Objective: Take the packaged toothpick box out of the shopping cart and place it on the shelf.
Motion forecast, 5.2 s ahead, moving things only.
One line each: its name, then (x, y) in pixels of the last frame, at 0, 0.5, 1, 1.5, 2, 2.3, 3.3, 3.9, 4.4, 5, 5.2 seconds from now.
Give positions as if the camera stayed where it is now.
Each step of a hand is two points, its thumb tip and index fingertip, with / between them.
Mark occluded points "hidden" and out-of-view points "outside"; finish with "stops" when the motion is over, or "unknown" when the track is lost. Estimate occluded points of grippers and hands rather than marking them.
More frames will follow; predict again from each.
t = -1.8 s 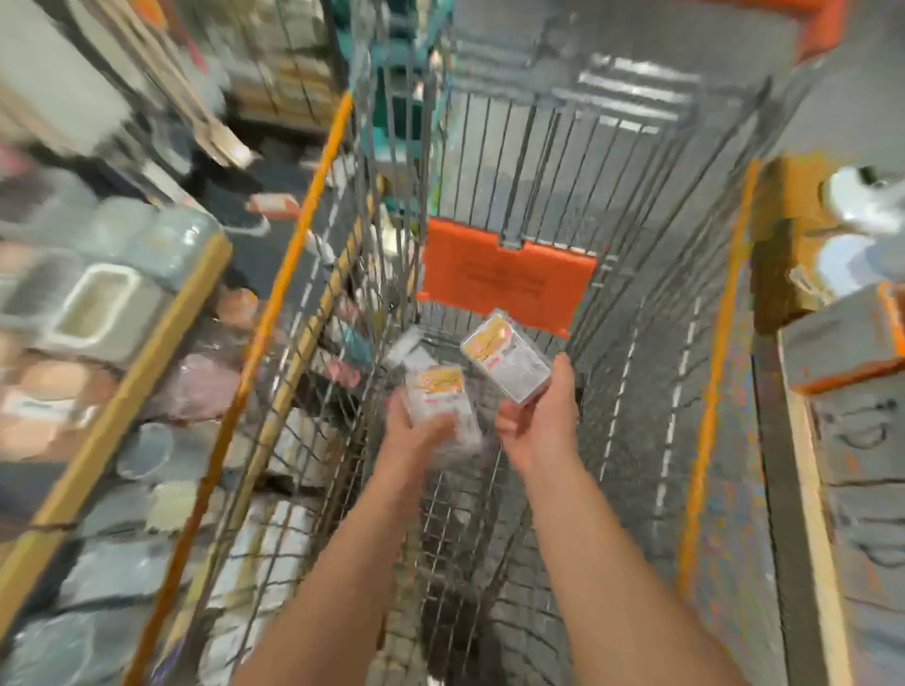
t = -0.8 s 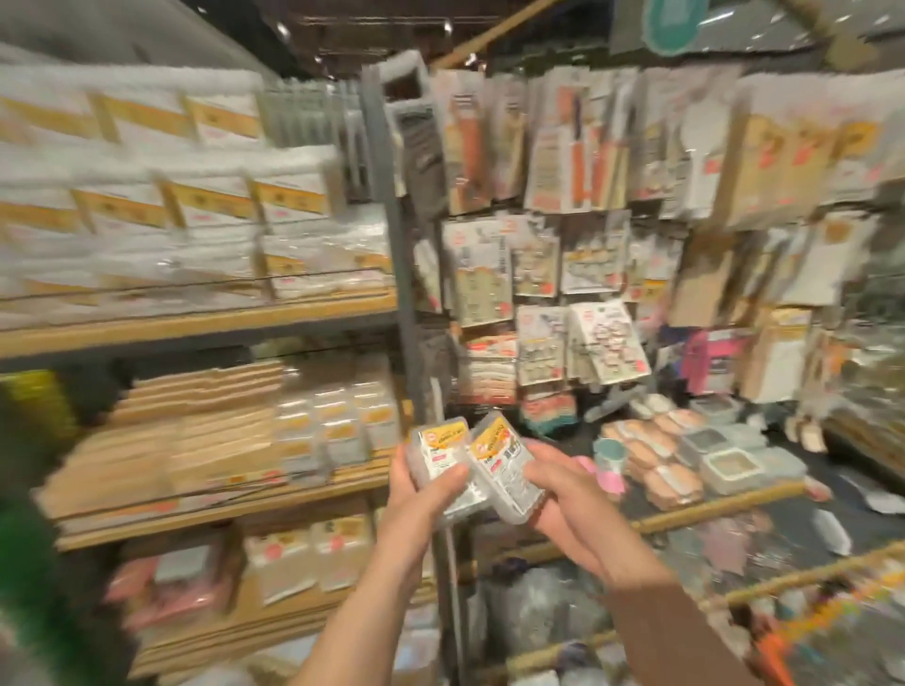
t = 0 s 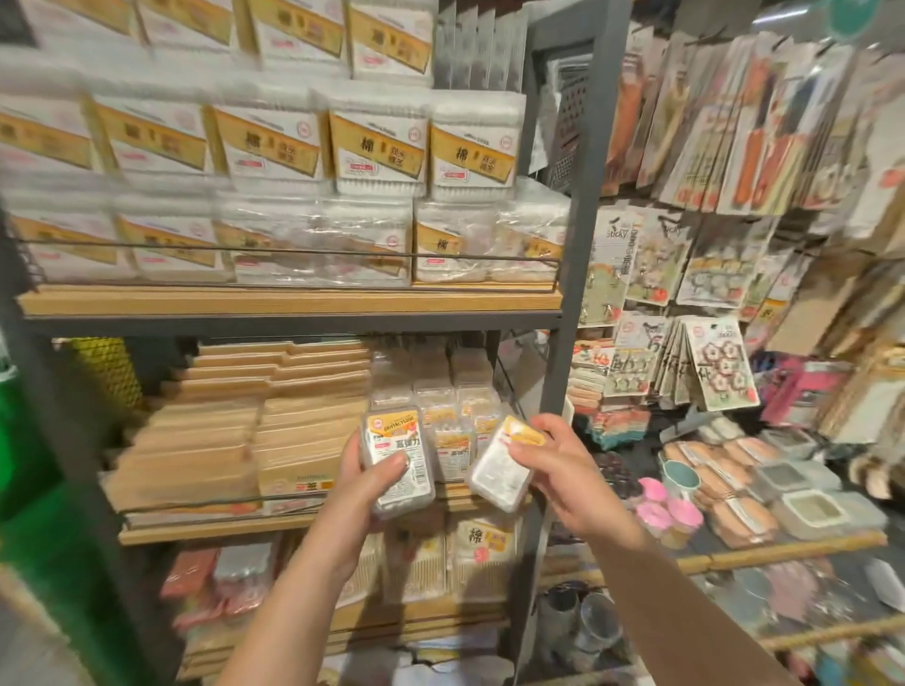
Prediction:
clear toothpick box with yellow label: (506, 463) (460, 452) (451, 454) stops
clear toothpick box with yellow label: (397, 458) (374, 464) (380, 471) (401, 482) (461, 483) (523, 446) (489, 443) (491, 451) (488, 445) (488, 445) hidden
clear toothpick box with yellow label: hidden hidden hidden hidden (430, 508) (422, 500) (435, 516) (426, 522) (469, 523) (517, 441) (506, 447)
left hand: (418, 465)/(400, 420) (394, 475)/(384, 422) (393, 475)/(385, 429) (413, 482)/(413, 440) (423, 457)/(424, 445) (407, 453)/(411, 445) (419, 460)/(426, 453) (415, 465)/(433, 461) (477, 465)/(485, 470) (427, 467)/(434, 471) (427, 463)/(434, 467)
right hand: (507, 449)/(514, 429) (457, 459)/(451, 420) (448, 453)/(443, 412) (454, 408)/(444, 399) (475, 472)/(470, 437) (533, 449)/(526, 416) (523, 438)/(501, 419) (498, 435)/(497, 384) (486, 496)/(482, 463) (531, 440)/(527, 403) (522, 439)/(512, 402)

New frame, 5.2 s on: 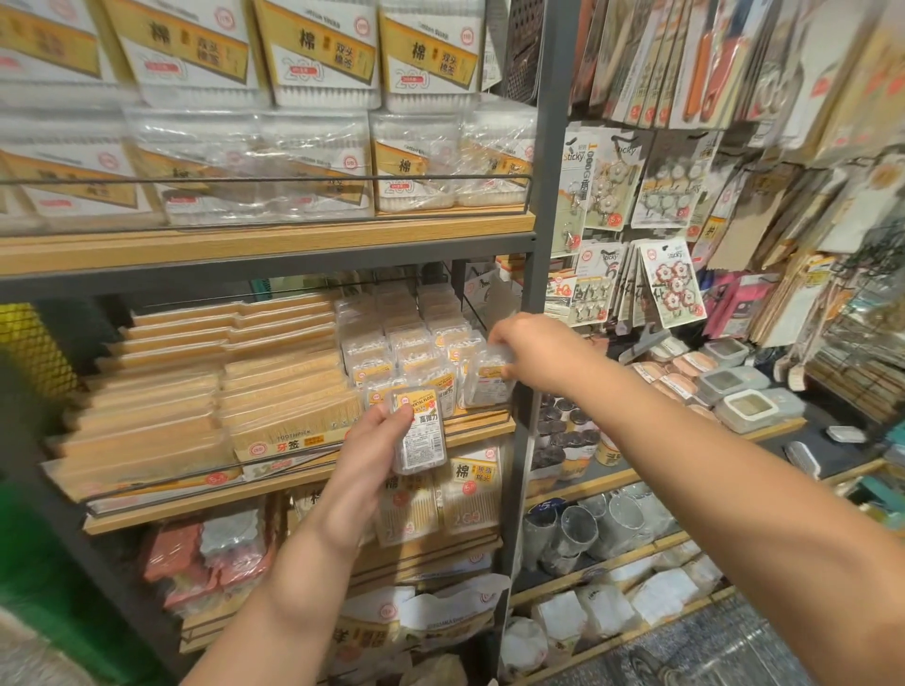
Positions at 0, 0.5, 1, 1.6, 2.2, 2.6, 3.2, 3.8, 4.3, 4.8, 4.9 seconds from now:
clear toothpick box with yellow label: (419, 430) (420, 437) (430, 431) (437, 383) (435, 393) (445, 395) stops
clear toothpick box with yellow label: hidden hidden hidden hidden hidden hidden hidden (898, 578) (898, 578) (885, 591) (887, 590)
left hand: (412, 405)/(418, 408) (422, 403)/(413, 399) (426, 406)/(419, 392) (385, 392)/(391, 388) (385, 392)/(392, 389) (459, 411)/(469, 411) outside outside outside/(903, 595) (883, 579)/(860, 591) (891, 584)/(866, 590)
right hand: (503, 369)/(488, 335) (495, 376)/(481, 350) (429, 417)/(426, 378) (441, 377)/(433, 337) (439, 396)/(426, 360) (488, 380)/(484, 348) outside outside outside outside outside

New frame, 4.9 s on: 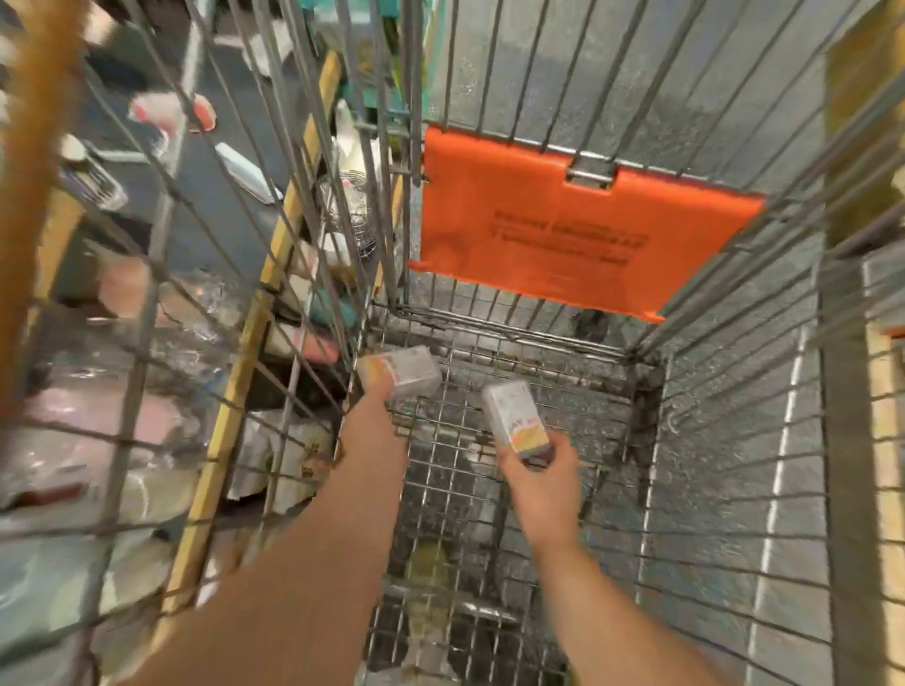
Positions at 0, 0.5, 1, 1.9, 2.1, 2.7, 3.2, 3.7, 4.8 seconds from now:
clear toothpick box with yellow label: (400, 372) outside hidden hidden hidden hidden hidden hidden hidden
clear toothpick box with yellow label: (516, 419) outside hidden hidden hidden hidden hidden hidden hidden
left hand: (394, 368)/(388, 385) outside/(399, 647) unknown
right hand: (495, 446)/(527, 432) outside/(779, 629) unknown

